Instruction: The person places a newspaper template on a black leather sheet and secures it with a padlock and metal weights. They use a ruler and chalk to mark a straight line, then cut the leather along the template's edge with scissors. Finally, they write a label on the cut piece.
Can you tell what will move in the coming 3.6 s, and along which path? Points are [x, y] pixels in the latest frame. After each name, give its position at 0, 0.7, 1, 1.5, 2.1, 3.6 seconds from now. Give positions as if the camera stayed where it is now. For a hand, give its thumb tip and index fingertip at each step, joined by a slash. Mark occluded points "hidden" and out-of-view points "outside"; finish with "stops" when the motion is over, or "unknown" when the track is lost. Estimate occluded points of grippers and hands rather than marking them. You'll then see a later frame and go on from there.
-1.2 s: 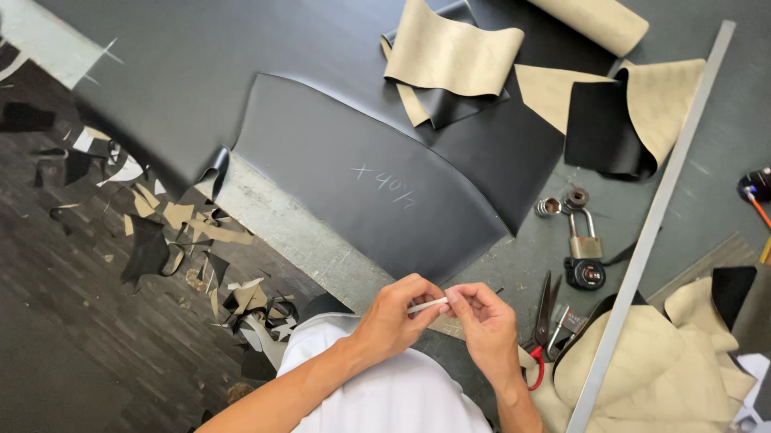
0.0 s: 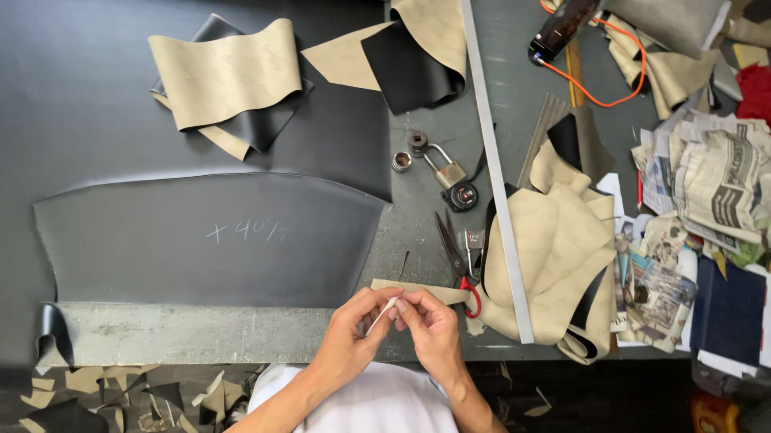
white chalk stick: [382, 314] [390, 302] [377, 314] [388, 302] [395, 305] [401, 311]
left hand: [393, 315]/[400, 292] [392, 306]/[400, 297] [381, 302]/[393, 301] [385, 312]/[396, 294] [388, 314]/[405, 296] [393, 314]/[400, 308]
right hand: [399, 304]/[394, 304] [399, 308]/[396, 305] [391, 312]/[388, 307] [395, 304]/[389, 297] [401, 305]/[397, 301] [409, 326]/[407, 320]

